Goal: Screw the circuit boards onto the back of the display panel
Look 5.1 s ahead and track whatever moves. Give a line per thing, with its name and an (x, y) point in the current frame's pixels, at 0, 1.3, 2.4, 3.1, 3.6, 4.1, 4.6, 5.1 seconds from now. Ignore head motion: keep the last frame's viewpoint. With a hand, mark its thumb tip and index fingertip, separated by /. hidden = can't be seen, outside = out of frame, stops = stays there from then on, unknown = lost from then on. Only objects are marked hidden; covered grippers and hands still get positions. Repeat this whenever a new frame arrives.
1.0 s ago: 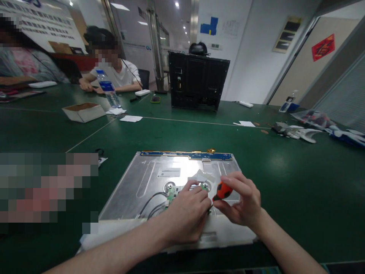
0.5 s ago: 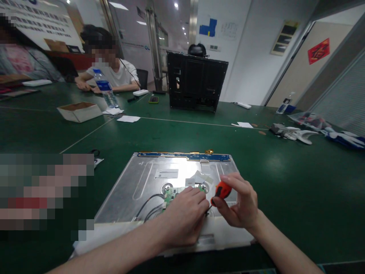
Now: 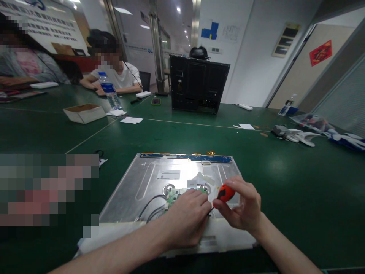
right hand: (218, 201)/(225, 182) (222, 198)/(221, 179) (219, 201)/(221, 185) (227, 204)/(219, 180) (224, 207)/(220, 183) (223, 210)/(218, 183) (221, 205)/(218, 184) (221, 205)/(219, 185)

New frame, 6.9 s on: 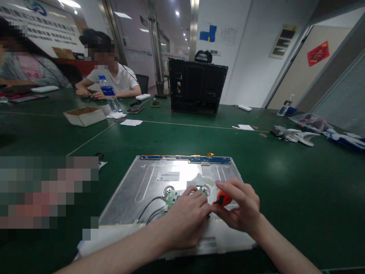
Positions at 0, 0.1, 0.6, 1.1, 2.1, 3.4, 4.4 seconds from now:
right hand: (215, 205)/(214, 184) (214, 202)/(215, 180) (221, 198)/(218, 185) (216, 198)/(219, 184) (220, 197)/(220, 178) (206, 202)/(215, 200) (222, 208)/(214, 197)

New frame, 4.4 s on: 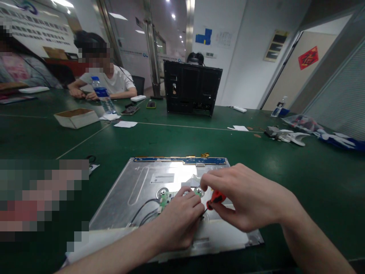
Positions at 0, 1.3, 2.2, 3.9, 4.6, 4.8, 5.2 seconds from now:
right hand: (214, 208)/(206, 198) (200, 210)/(205, 196) (205, 203)/(210, 196) (207, 208)/(210, 200) (208, 204)/(206, 195) (206, 196)/(210, 193) (208, 203)/(209, 195)

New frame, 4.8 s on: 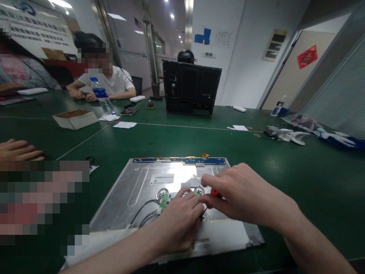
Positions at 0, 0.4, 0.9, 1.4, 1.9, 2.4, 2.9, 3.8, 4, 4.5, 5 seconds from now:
orange and black screwdriver: (214, 194) (216, 198) (215, 199) (213, 201) (215, 199) (212, 204) (212, 201) (213, 201) (214, 199) (214, 199) (218, 196)
right hand: (205, 197)/(209, 193) (208, 203)/(209, 196) (210, 206)/(209, 199) (209, 209)/(209, 200) (207, 204)/(207, 197) (211, 211)/(205, 202) (212, 205)/(207, 202) (213, 206)/(212, 204) (210, 201)/(210, 200) (213, 200)/(211, 201) (219, 196)/(218, 198)

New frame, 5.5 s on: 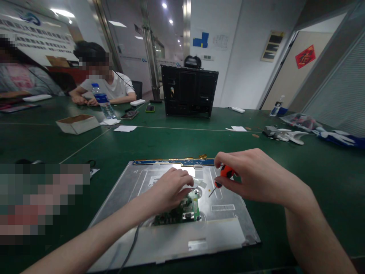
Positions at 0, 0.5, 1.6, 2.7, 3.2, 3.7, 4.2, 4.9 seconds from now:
orange and black screwdriver: (224, 175) (221, 174) (207, 172) (206, 174) (204, 173) (205, 173) (205, 172) (232, 152)
left hand: (188, 188)/(191, 190) (193, 193)/(195, 195) (192, 196)/(194, 195) (193, 194)/(194, 196) (193, 194)/(195, 195) (193, 193)/(196, 195) (192, 194)/(196, 195) (180, 165)/(180, 164)
right hand: (220, 177)/(221, 175) (217, 178)/(217, 175) (206, 175)/(205, 172) (206, 177)/(202, 174) (204, 177)/(198, 171) (205, 175)/(200, 171) (204, 176)/(200, 170) (218, 156)/(226, 154)

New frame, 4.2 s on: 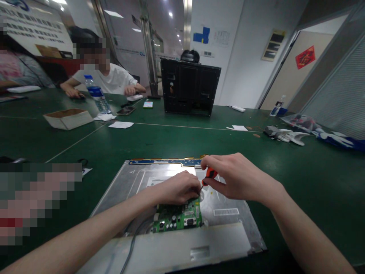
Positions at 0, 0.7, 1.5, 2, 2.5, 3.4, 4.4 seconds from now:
orange and black screwdriver: (209, 175) (243, 154) (227, 212) (247, 197) (257, 190) (280, 169) hidden
silver display panel with circuit boards: (171, 206) (171, 206) (171, 205) (199, 200) (233, 193) (262, 186) (285, 183)
left hand: (194, 196)/(197, 198) (182, 165)/(181, 164) (124, 209)/(116, 199) (141, 211)/(148, 194) (177, 224)/(183, 190) (224, 210)/(219, 181) (261, 202)/(249, 177)
right hand: (208, 179)/(204, 173) (227, 158)/(236, 157) (222, 210)/(215, 200) (244, 196)/(240, 194) (248, 185)/(247, 185) (271, 168)/(271, 171) unknown

